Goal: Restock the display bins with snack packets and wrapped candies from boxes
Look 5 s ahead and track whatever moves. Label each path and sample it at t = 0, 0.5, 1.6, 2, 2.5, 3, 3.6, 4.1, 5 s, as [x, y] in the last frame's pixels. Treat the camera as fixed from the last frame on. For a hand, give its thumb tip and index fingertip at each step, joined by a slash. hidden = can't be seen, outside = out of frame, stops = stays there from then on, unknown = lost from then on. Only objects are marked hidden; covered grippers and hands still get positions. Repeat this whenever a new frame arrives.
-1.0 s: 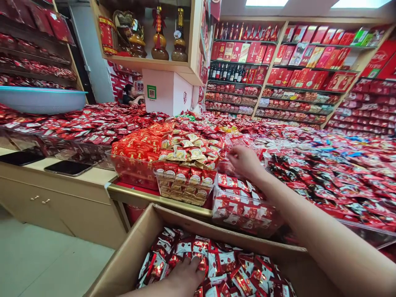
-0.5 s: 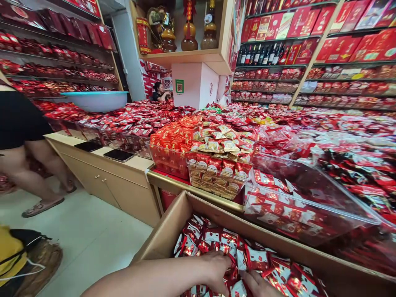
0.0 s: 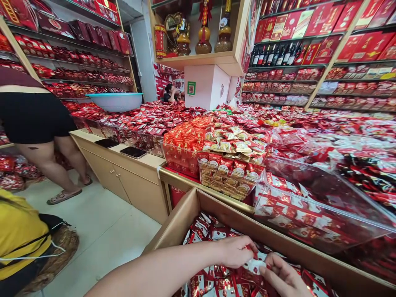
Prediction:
red and white snack packet: [254, 266] [258, 238] [265, 240] [316, 162] [279, 169] [283, 163] [274, 159] [274, 168] hidden
red and white snack packet: hidden hidden hidden [247, 247] [245, 240] [243, 234] [237, 235] [240, 242] [259, 234]
left hand: [253, 255]/[256, 252] [260, 240]/[252, 234] [271, 252]/[265, 249] [256, 221]/[261, 234] [260, 234]/[259, 243] [260, 241]/[258, 243] [251, 244]/[250, 246] [242, 253]/[251, 248] [255, 222]/[262, 215]
right hand: [261, 267]/[269, 278] [270, 242]/[273, 252] [277, 244]/[276, 244] [328, 166]/[332, 163] [282, 173]/[289, 168] [292, 166]/[289, 166] [282, 161]/[279, 162] [276, 178]/[277, 171] [266, 249]/[264, 253]

